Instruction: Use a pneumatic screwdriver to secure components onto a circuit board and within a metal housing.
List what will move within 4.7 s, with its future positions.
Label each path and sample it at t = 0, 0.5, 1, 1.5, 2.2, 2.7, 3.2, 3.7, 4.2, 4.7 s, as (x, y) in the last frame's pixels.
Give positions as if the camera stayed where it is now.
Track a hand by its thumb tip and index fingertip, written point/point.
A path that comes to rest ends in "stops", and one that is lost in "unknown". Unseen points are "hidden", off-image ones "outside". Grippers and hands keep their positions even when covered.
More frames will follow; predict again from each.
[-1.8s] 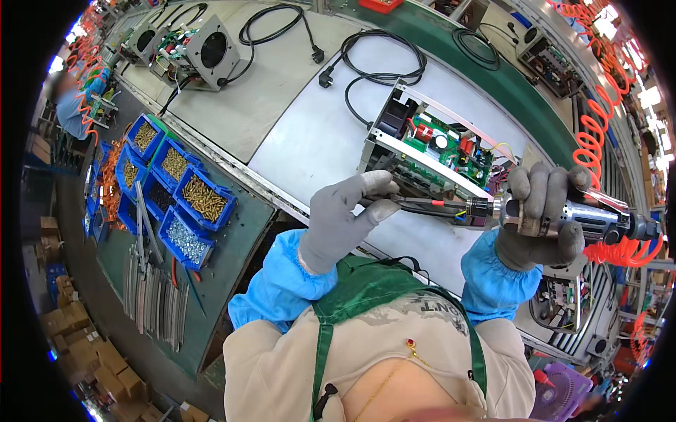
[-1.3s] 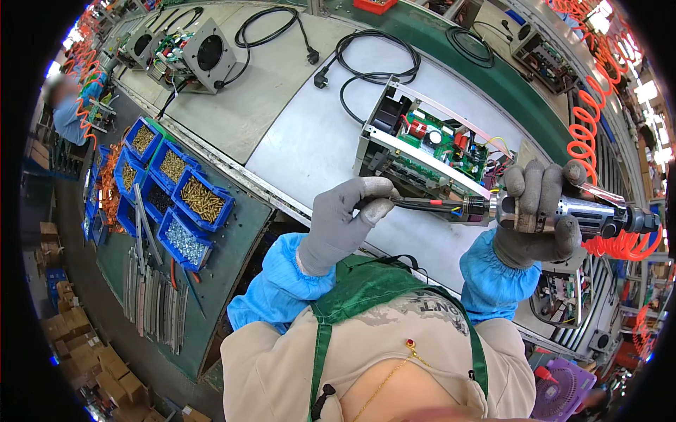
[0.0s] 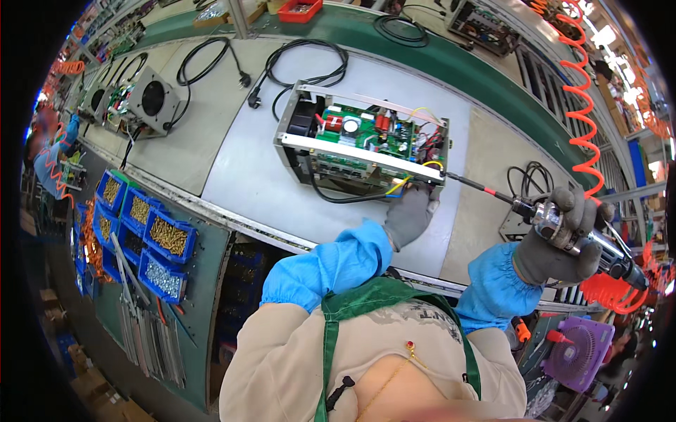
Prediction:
pneumatic screwdriver: (570, 234) (555, 179) (491, 85) (456, 27) (385, 3) (384, 8) outside outside (332, 7) outside
metal housing with circuit board: (362, 142) (334, 177) (322, 169) (337, 174) (336, 172) (336, 171) (337, 174) (331, 171) stops
left hand: (435, 207)/(428, 193) (340, 268)/(341, 257) (322, 146)/(324, 127) (330, 124)/(313, 97) (329, 123)/(315, 100) (329, 124)/(315, 100) (329, 123)/(315, 100) (231, 143)/(241, 135) (205, 253)/(201, 252) (207, 253)/(202, 251)
right hand: (592, 259)/(607, 212) (579, 195)/(581, 138) (514, 83)/(491, 23) (459, 31)/outside (345, 19)/outside (339, 30)/outside (298, 9)/outside (301, 5)/(295, 2) outside outside

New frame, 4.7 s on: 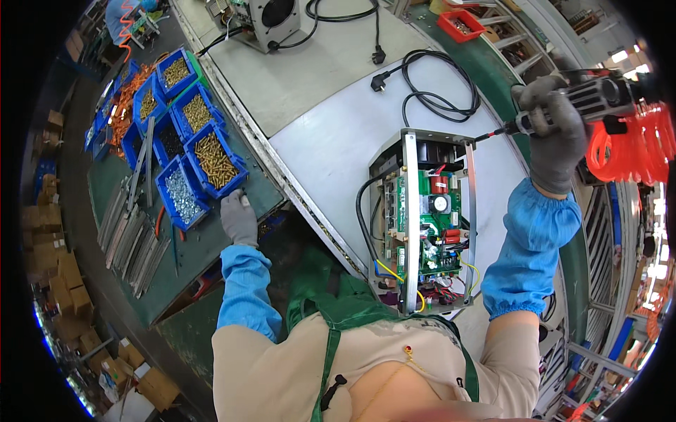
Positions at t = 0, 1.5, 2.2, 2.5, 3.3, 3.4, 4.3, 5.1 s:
pneumatic screwdriver: (576, 105) (566, 159) (570, 151) (554, 134) (511, 86) (508, 82) (507, 66) (615, 248)
left hand: (243, 197)/(239, 192) (386, 151)/(407, 168) (396, 133)/(406, 129) (408, 150)/(414, 137) (411, 151)/(416, 140) (411, 151)/(416, 140) (413, 151)/(415, 139) (346, 270)/(350, 257)
right hand: (561, 98)/(556, 53) (579, 172)/(570, 80) (575, 156)/(577, 82) (556, 134)/(560, 66) (483, 85)/(483, 20) (487, 80)/(476, 18) (489, 74)/(465, 23) (654, 240)/(644, 200)

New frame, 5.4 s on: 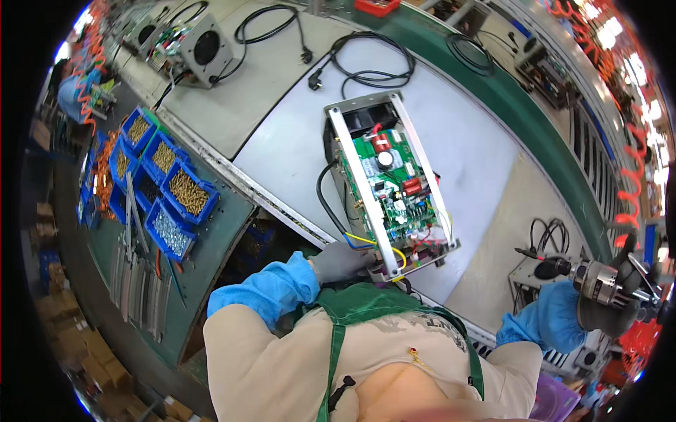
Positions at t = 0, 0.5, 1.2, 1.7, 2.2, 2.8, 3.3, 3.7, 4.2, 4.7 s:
pneumatic screwdriver: (618, 287) (542, 370) (522, 385) (498, 370) (420, 335) (399, 292) (395, 297) (401, 296) (431, 319) (446, 322)
metal housing with circuit board: (391, 188) (422, 182) (422, 182) (422, 182) (483, 231) (519, 265) (556, 301) stops
white work pallet: (449, 153) (449, 153) (463, 149) (471, 156) (424, 180) (473, 215) (531, 240) stops
coiled black power cord: (372, 61) (372, 61) (372, 61) (372, 61) (388, 71) (445, 129) (492, 161) (545, 197) (545, 214) (545, 214)
left hand: (372, 273)/(376, 259) (361, 241)/(366, 231) (279, 161)/(268, 141) (250, 146)/(241, 135) (281, 180)/(281, 175) (381, 228)/(375, 230) (463, 181)/(477, 170) (537, 222)/(545, 218) (364, 126)/(365, 121) (204, 72)/(196, 73)
right hand: (619, 302)/(623, 270) (537, 385)/(562, 362) (506, 408)/(516, 383) (465, 394)/(488, 353) (385, 356)/(400, 319) (394, 279)/(396, 282) (396, 288)/(396, 286) (401, 290)/(401, 289) (421, 313)/(425, 309) (448, 312)/(449, 311)

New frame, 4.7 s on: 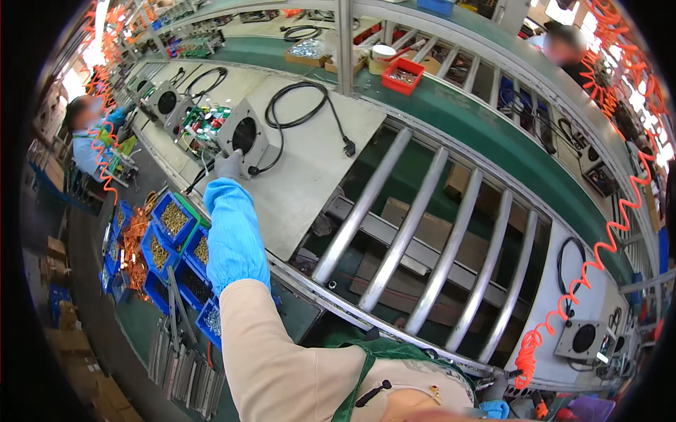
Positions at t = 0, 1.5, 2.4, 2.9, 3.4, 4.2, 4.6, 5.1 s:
metal housing with circuit board: (224, 135) (493, 280) (473, 320) (445, 302) (445, 298) (436, 305) (429, 301) (425, 296)
beige work pallet: (290, 164) (486, 289) (451, 307) stops
left hand: (236, 152)/(226, 151) (473, 322)/(474, 293) (427, 298)/(433, 292) (421, 286)/(425, 278) (416, 278)/(422, 272) (416, 271)/(426, 271) (417, 275)/(419, 272) (411, 278)/(414, 277)
right hand: (496, 371)/(496, 370) (459, 401)/(465, 391) (442, 247)/(439, 229) (448, 248)/(438, 233) (431, 236)/(430, 229) (415, 259)/(417, 248) (424, 269)/(419, 261) (430, 252)/(425, 249)

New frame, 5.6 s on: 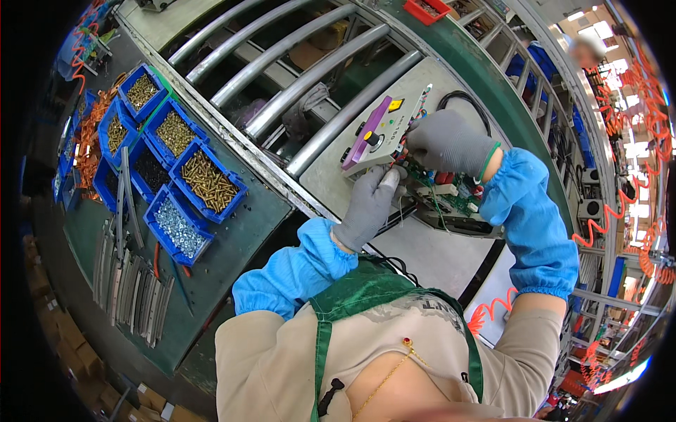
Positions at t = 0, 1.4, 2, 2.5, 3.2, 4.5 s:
metal housing with circuit board: (425, 171) (429, 176) (423, 173) (411, 180) (434, 165) (436, 167)
left hand: (395, 173)/(402, 177) (393, 176)/(405, 182) (396, 182)/(404, 170) (400, 186)/(406, 175) (395, 185)/(403, 175) (423, 171)/(426, 172)
right hand: (421, 152)/(422, 149) (418, 178)/(412, 169) (419, 160)/(415, 154) (417, 164)/(408, 149) (453, 110)/(442, 101) (433, 166)/(435, 157)

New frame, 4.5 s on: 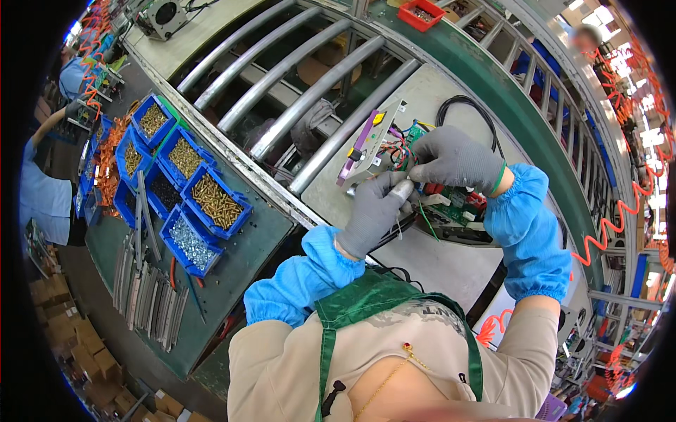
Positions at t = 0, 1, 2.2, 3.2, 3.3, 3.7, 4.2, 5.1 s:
left hand: (409, 183)/(415, 183) (406, 209)/(395, 176) (384, 226)/(394, 206) (394, 176)/(392, 162) (391, 175)/(388, 149) (390, 181)/(389, 149) (390, 182)/(386, 148) (387, 191)/(383, 161)
right hand: (418, 177)/(422, 167) (413, 147)/(418, 135) (426, 146)/(428, 121) (423, 157)/(416, 147) (422, 156)/(414, 147) (411, 159)/(408, 145) (405, 158)/(405, 144) (420, 142)/(413, 131)

